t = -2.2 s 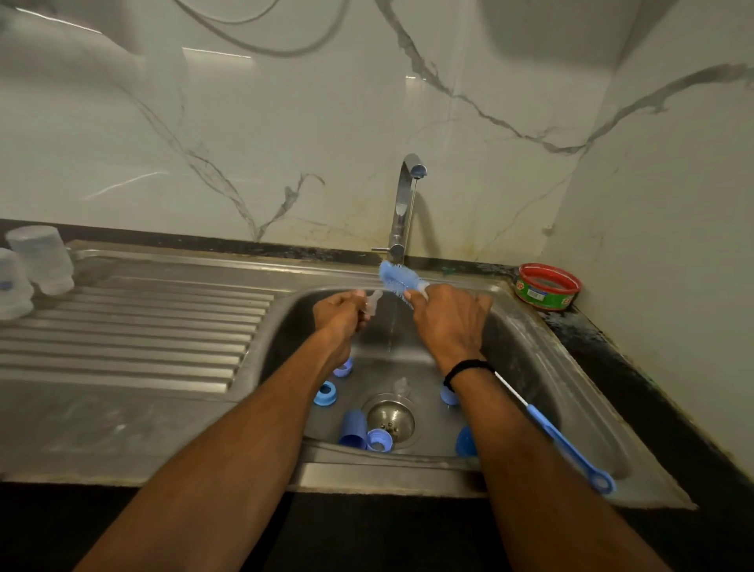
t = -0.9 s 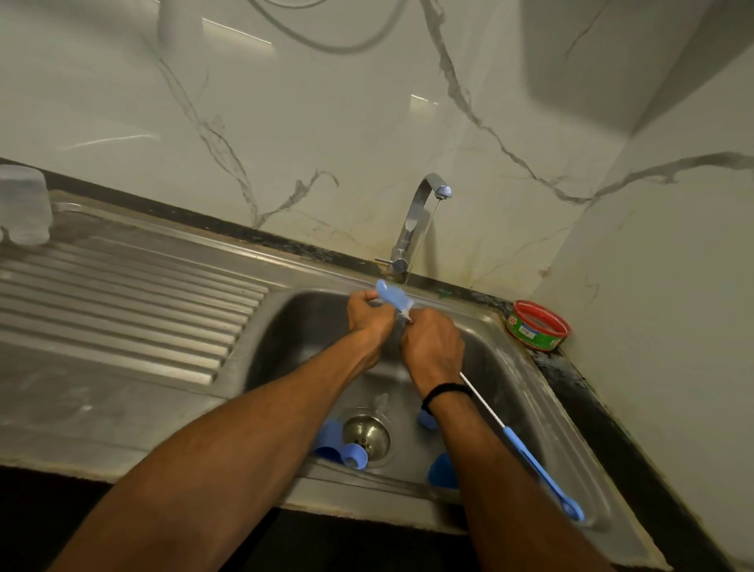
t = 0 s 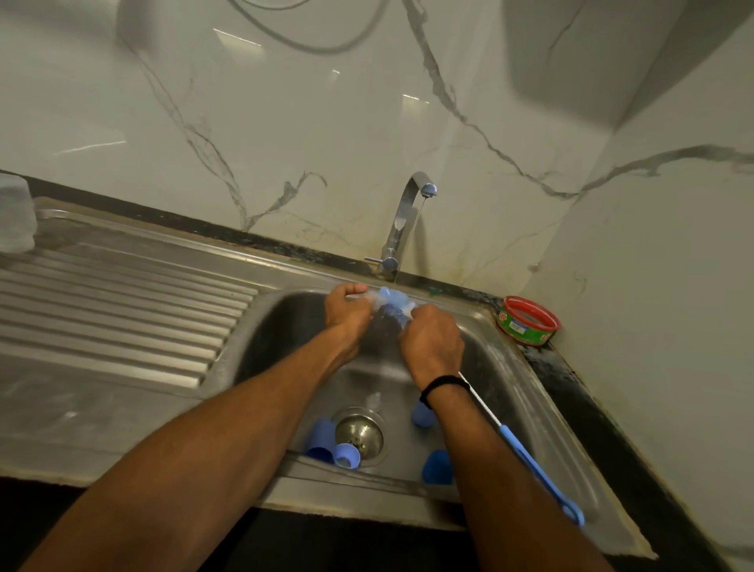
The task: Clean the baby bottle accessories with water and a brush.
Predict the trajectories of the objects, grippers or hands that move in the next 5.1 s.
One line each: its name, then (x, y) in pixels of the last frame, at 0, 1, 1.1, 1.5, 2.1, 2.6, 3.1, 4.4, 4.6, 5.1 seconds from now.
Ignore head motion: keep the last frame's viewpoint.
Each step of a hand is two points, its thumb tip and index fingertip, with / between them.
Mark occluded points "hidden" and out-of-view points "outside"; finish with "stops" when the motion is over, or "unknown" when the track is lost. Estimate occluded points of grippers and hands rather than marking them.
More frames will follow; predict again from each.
blue long-handled bottle brush: (397, 303) (407, 301) (409, 302) (404, 306) (409, 312) (424, 307) (441, 315) (432, 314) stops
clear silicone bottle nipple: (372, 298) hidden hidden hidden hidden (372, 305) (389, 296) (391, 306) (390, 299) (388, 296)
left hand: (374, 304)/(372, 294) (399, 306)/(398, 311) (402, 307)/(401, 312) (393, 307)/(391, 315) (397, 314)/(398, 320) (367, 307)/(368, 311) (389, 295)/(392, 297) (388, 296)/(389, 302) (385, 293)/(392, 298) (380, 287)/(388, 300)
right hand: (410, 317)/(417, 320) (412, 312)/(418, 323) (414, 312)/(420, 323) (406, 319)/(412, 331) (408, 315)/(417, 329) (420, 303)/(424, 306) (442, 321)/(453, 328) (438, 327)/(448, 330) stops

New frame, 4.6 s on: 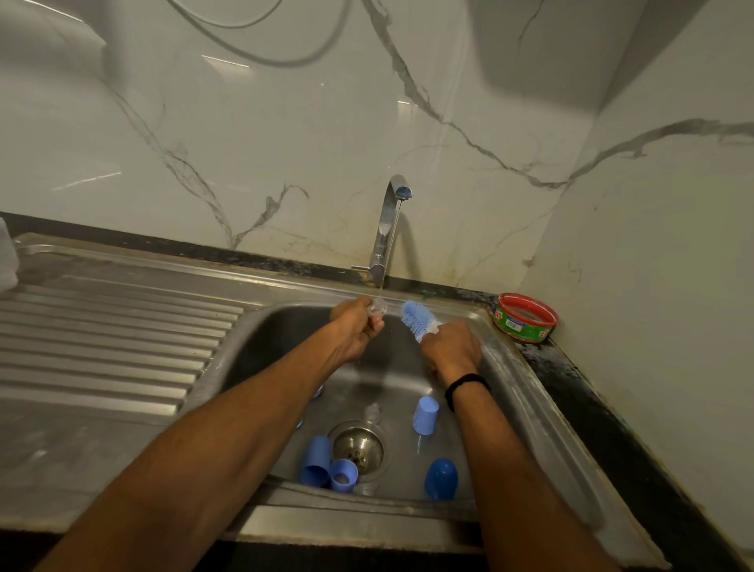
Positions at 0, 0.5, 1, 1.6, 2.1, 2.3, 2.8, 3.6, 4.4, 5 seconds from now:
blue long-handled bottle brush: (418, 318) (416, 319) (416, 321) (417, 321) (397, 359) (392, 368) (379, 365) (377, 366) (369, 366) (366, 366)
clear silicone bottle nipple: (377, 308) (375, 304) (376, 312) (373, 326) (352, 333) (340, 333) (330, 354) (331, 360) (328, 369) (326, 376)
left hand: (371, 302)/(378, 306) (366, 297)/(375, 309) (374, 301)/(374, 308) (366, 318)/(368, 325) (350, 327)/(350, 320) (339, 327)/(335, 321) (327, 347)/(325, 345) (324, 353)/(324, 352) (320, 365)/(314, 370) (328, 371)/(318, 369)
right hand: (425, 333)/(438, 335) (421, 335)/(437, 336) (420, 335)/(436, 337) (422, 336)/(435, 337) (411, 354)/(424, 355) (408, 364)/(421, 364) (383, 362)/(401, 367) (394, 368)/(404, 366) (385, 368)/(397, 367) (383, 368)/(395, 364)

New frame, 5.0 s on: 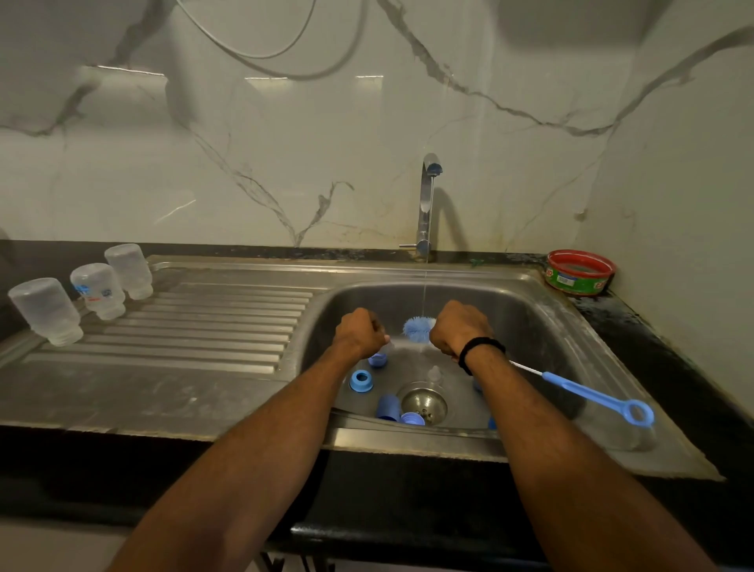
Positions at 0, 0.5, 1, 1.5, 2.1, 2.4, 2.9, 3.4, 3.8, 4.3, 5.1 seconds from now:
blue long-handled bottle brush: (419, 329) (389, 305) (311, 280) (181, 282) (171, 294) (171, 295) (171, 295) (166, 296) (175, 283) (418, 301) (432, 313)
clear silicone bottle nipple: (386, 342) (375, 325) (277, 298) (112, 334) (104, 339) stops
clear silicone bottle nipple: (434, 375) (434, 375) (434, 375) (434, 375) (434, 375) (434, 375) (434, 375) (434, 375) (434, 375) (434, 375) (417, 340)
left hand: (388, 338)/(379, 336) (368, 317)/(365, 313) (271, 299)/(264, 294) (108, 330)/(100, 318) (92, 334)/(87, 322) (85, 337)/(84, 322) (86, 334)/(85, 320) (79, 330)/(72, 311) (151, 302)/(146, 289) (392, 331)/(389, 328) (418, 338)/(411, 344)
right hand: (435, 329)/(446, 326) (405, 320)/(415, 316) (315, 284)/(324, 292) (198, 290)/(208, 295) (193, 302)/(198, 298) (192, 308)/(201, 303) (190, 309)/(200, 304) (192, 308)/(196, 300) (208, 291)/(214, 289) (433, 310)/(443, 308) (444, 322)/(455, 321)

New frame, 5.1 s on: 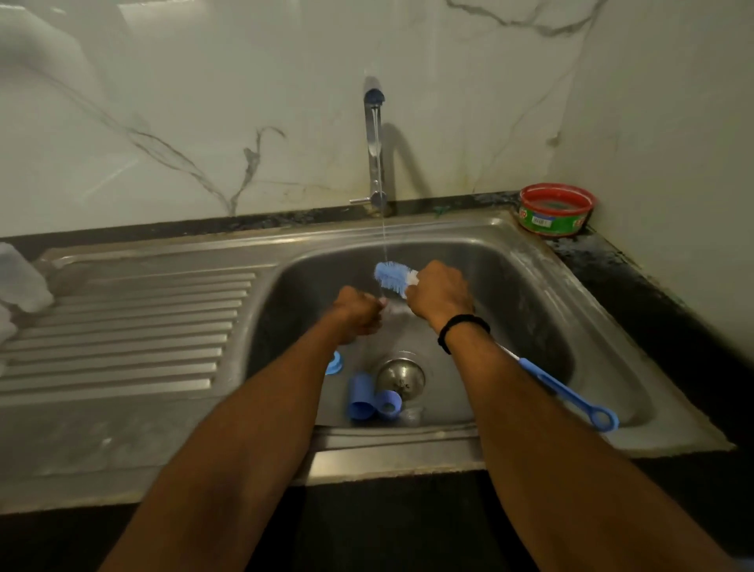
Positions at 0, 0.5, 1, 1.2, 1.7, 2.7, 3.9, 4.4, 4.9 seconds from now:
blue long-handled bottle brush: (395, 277) (397, 266) (401, 260) (399, 256) (398, 253) (395, 261) (393, 257) stops
clear silicone bottle nipple: (383, 307) (363, 270) (373, 254) (374, 252) (375, 250) hidden hidden hidden hidden
left hand: (383, 304)/(377, 312) (364, 270)/(369, 267) (374, 249)/(379, 250) (374, 246)/(380, 240) (375, 244)/(383, 242) (382, 241)/(383, 252) (375, 246)/(382, 249) (376, 241)/(381, 247) (380, 238)/(386, 250)
right hand: (408, 286)/(421, 282) (414, 274)/(421, 273) (421, 268)/(425, 264) (420, 265)/(425, 258) (419, 256)/(428, 248) (414, 256)/(423, 254) (412, 257)/(420, 262) stops

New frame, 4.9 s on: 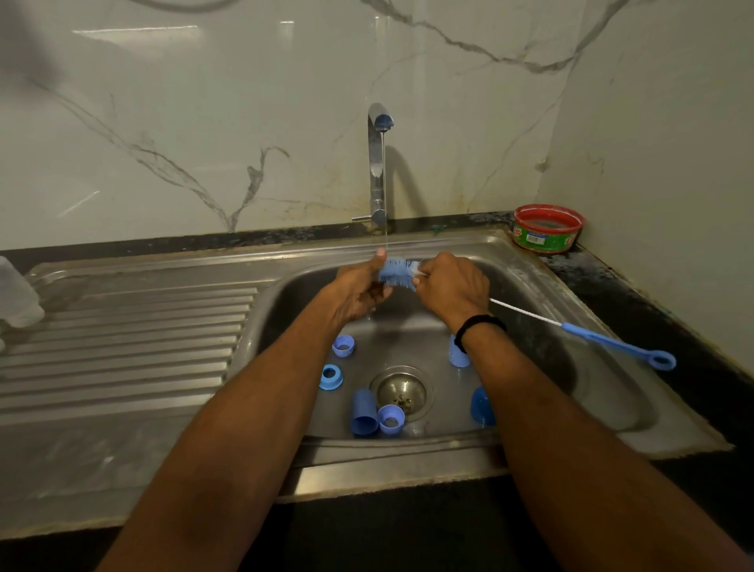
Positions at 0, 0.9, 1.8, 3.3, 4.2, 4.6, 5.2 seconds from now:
blue long-handled bottle brush: (401, 272) (402, 277) (400, 275) (406, 249) (417, 262) (397, 261) (404, 260)
left hand: (385, 256)/(389, 269) (376, 273)/(384, 269) (367, 264)/(371, 261) (392, 267)/(396, 269) (404, 260)/(402, 260) (383, 254)/(386, 258) (393, 257)/(398, 258)
right hand: (416, 275)/(423, 277) (421, 277)/(429, 280) (432, 270)/(439, 280) (415, 265)/(430, 266) (420, 272)/(431, 274) (400, 271)/(412, 272) (408, 272)/(419, 270)

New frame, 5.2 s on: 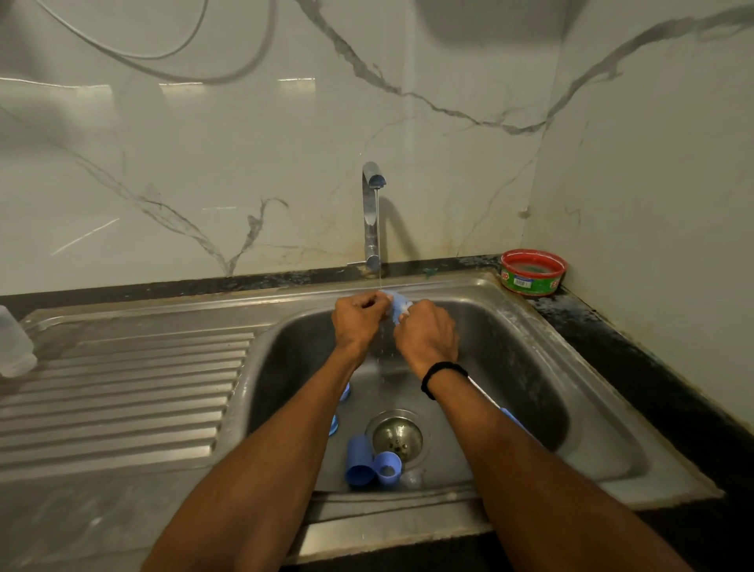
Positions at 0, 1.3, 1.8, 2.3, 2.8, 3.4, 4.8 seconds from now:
blue long-handled bottle brush: (398, 305) (393, 309) (375, 310) (385, 314) stops
clear silicone bottle nipple: hidden (356, 302) (343, 311) (361, 312) (361, 304) (365, 306) hidden
left hand: (388, 302)/(392, 303) (355, 303)/(359, 306) (341, 303)/(343, 307) (361, 303)/(373, 309) (364, 299)/(374, 304) (368, 306)/(375, 307) (370, 310)/(377, 308)
right hand: (402, 317)/(413, 314) (403, 322)/(415, 317) (390, 319)/(399, 321) (405, 319)/(411, 332) (407, 314)/(412, 319) (409, 306)/(423, 308) (407, 314)/(417, 322)

